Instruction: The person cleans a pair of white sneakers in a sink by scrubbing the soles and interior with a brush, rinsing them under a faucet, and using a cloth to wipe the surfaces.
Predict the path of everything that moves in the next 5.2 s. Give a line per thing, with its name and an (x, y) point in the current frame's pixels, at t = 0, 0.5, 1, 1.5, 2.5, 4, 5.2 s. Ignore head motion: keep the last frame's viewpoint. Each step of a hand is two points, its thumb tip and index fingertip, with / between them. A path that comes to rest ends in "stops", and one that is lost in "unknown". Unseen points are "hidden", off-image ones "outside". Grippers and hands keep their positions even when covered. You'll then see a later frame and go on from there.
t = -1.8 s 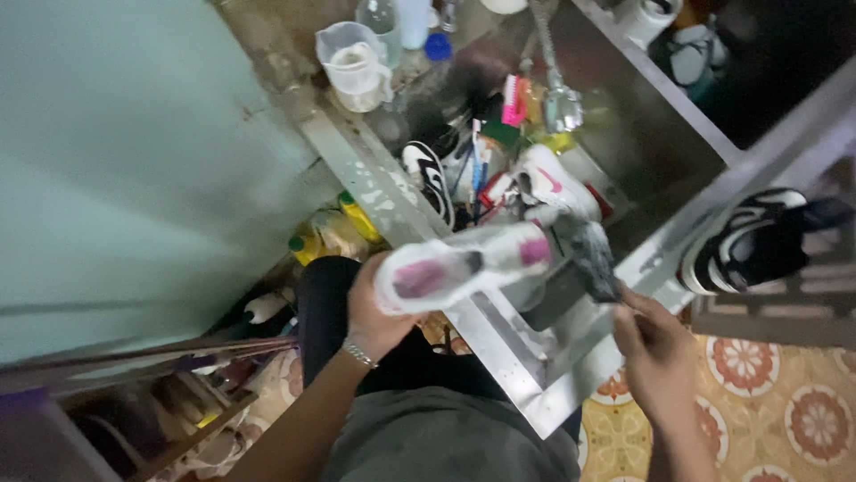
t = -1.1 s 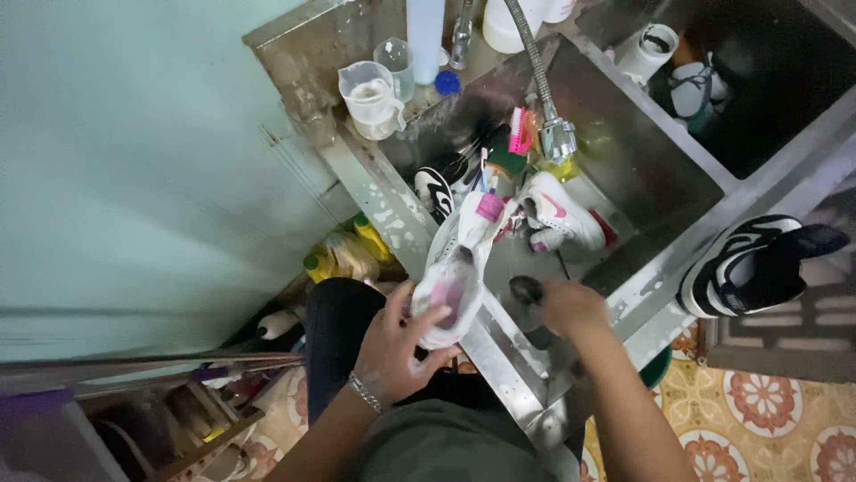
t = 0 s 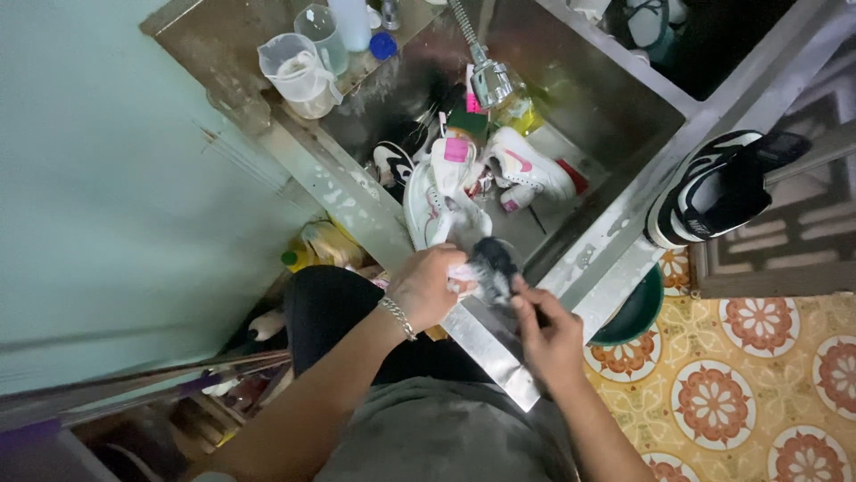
white sneaker with pink accents: (444, 214) (444, 211) (440, 216) (468, 246) (465, 248) (450, 243) (460, 242)
black scrubbing brush: (498, 269) (473, 288) (491, 277) (511, 270) (478, 260) (478, 236) (495, 238)
left hand: (459, 290)/(466, 281) (449, 300)/(469, 267) (458, 300)/(470, 276) (466, 313)/(469, 271) (464, 309)/(448, 274) (459, 302)/(443, 251) (463, 306)/(456, 283)
right hand: (511, 307)/(508, 297) (498, 320)/(495, 314) (508, 310)/(503, 305) (536, 302)/(536, 284) (498, 298)/(498, 283) (486, 277)/(485, 274) (505, 282)/(505, 274)

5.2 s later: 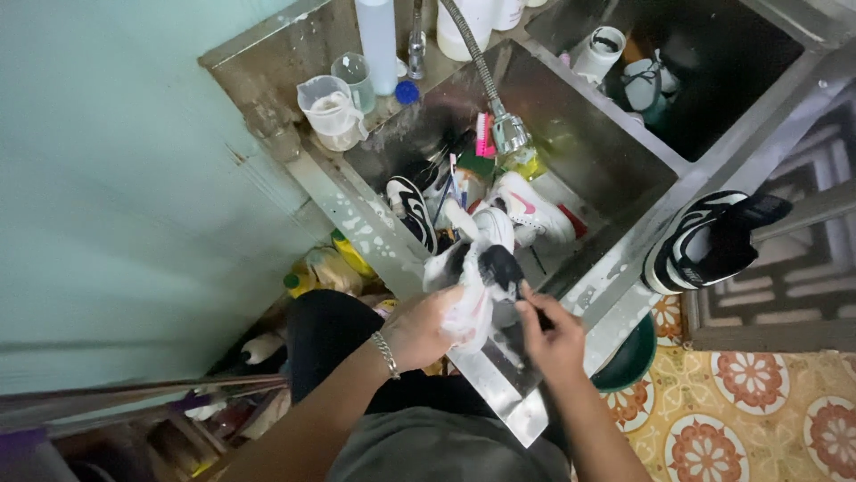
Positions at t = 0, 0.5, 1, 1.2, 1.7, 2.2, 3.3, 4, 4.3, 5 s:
white sneaker with pink accents: (471, 274) (475, 274) (478, 275) (463, 280) (446, 267) (432, 290) (477, 316) stops
black scrubbing brush: (504, 273) (478, 294) (458, 316) (526, 263) (520, 253) (513, 243) (515, 296) (513, 303) (519, 300) (546, 289)
left hand: (471, 336)/(464, 314) (444, 343)/(450, 324) (457, 340)/(451, 327) (454, 328)/(463, 282) (437, 374)/(460, 328) (473, 350)/(510, 308) (495, 312)/(492, 287) (497, 305)/(505, 284) stops
right hand: (512, 315)/(512, 309) (499, 332)/(498, 326) (498, 332)/(488, 342) (536, 300)/(540, 284) (514, 305)/(510, 302) (514, 267)/(523, 277) (531, 332)/(539, 323) (532, 339)/(541, 317) (538, 341)/(543, 317) (549, 327)/(552, 308)

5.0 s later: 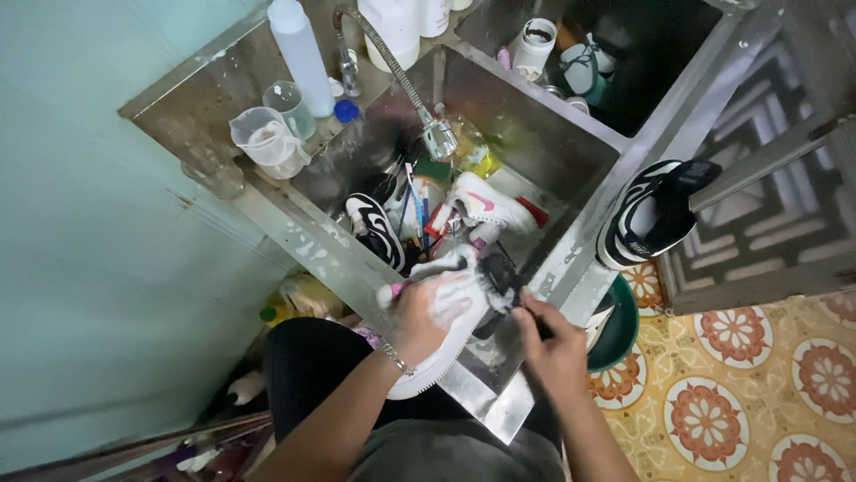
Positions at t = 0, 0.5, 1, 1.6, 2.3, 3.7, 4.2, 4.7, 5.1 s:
white sneaker with pink accents: (444, 321) (443, 326) (442, 322) (441, 324) (427, 311) (437, 316) (430, 319) (441, 327) (441, 333)
black scrubbing brush: (502, 283) (480, 295) (463, 304) (467, 303) (485, 285) (492, 279) (476, 290) (475, 299) (485, 308)
left hand: (461, 310)/(465, 279) (454, 302)/(461, 281) (446, 309)/(466, 282) (450, 312)/(461, 280) (439, 282)/(443, 258) (426, 271)/(431, 252) (461, 303)/(458, 280) (470, 325)/(466, 292) (470, 324)/(473, 294)
right hand: (509, 320)/(511, 300) (500, 329)/(501, 309) (492, 331)/(495, 310) (499, 329)/(498, 311) (496, 322)/(498, 300) (504, 320)/(510, 298) (494, 323)/(500, 304) (504, 327)/(505, 308) (506, 340)/(509, 321)

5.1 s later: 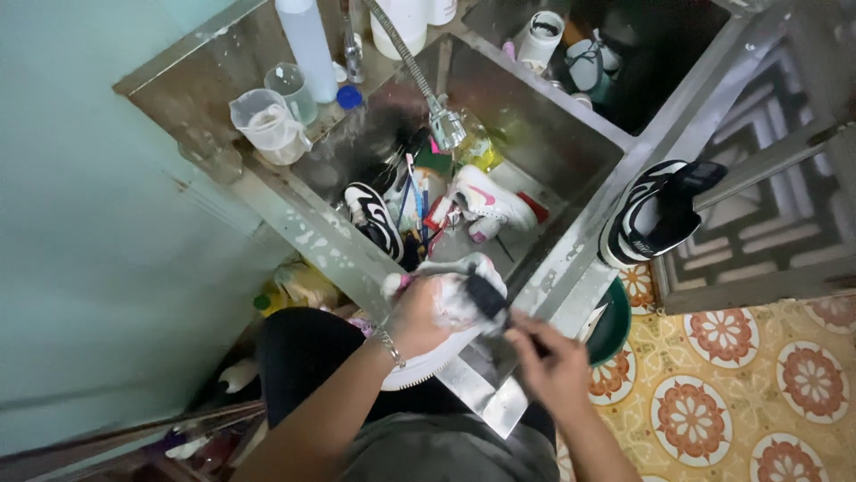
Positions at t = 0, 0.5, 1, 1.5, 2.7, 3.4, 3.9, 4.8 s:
white sneaker with pink accents: (443, 325) (442, 324) (441, 324) (444, 326) (442, 290) (440, 292) (429, 289) (368, 237)
black scrubbing brush: (488, 301) (480, 310) (516, 295) (482, 316) (547, 299) (515, 300) (497, 296) (447, 256)
left hand: (472, 317)/(476, 287) (469, 326)/(472, 292) (475, 326)/(475, 293) (474, 329)/(474, 294) (466, 358)/(455, 335) (446, 359)/(448, 354) (438, 346)/(438, 344) (390, 301)/(388, 276)
right hand: (508, 335)/(511, 315) (509, 342)/(510, 320) (532, 330)/(530, 313) (509, 346)/(509, 327) (559, 337)/(560, 315) (505, 336)/(513, 345) (490, 332)/(498, 318) (433, 232)/(429, 233)

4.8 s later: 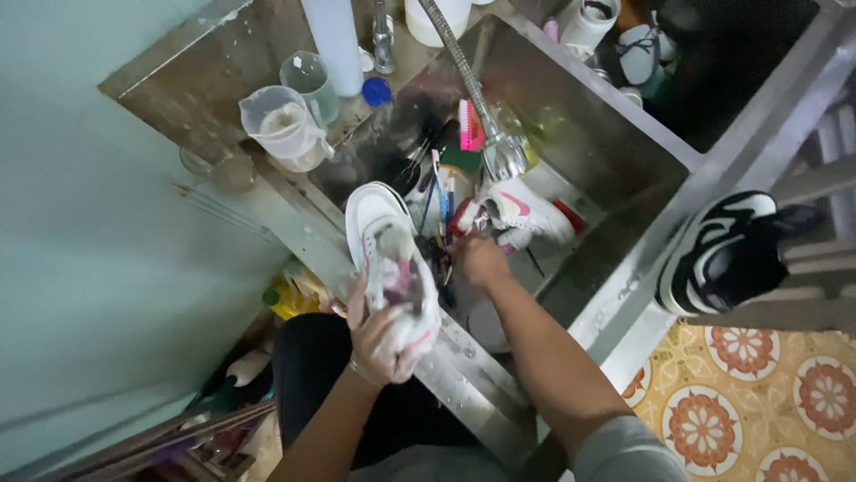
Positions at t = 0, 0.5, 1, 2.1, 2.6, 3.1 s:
white sneaker with pink accents: (395, 274) (390, 272) (395, 269) (389, 326) (436, 389) (446, 404)
black scrubbing brush: (483, 299) (457, 274) hidden hidden hidden hidden
red scrubbing brush with white bristles: (464, 217) (455, 229) (475, 254) (529, 304) (554, 323) (524, 307)
left hand: (420, 353)/(415, 319) (358, 326)/(376, 317) (419, 348)/(401, 315) (466, 376)/(460, 357) (522, 409)/(522, 370) (450, 363)/(436, 329)
right hand: (460, 252)/(454, 251) (462, 228)/(456, 214) (487, 286)/(474, 233) (515, 323)/(531, 287) (525, 323)/(554, 303) (473, 315)/(512, 286)

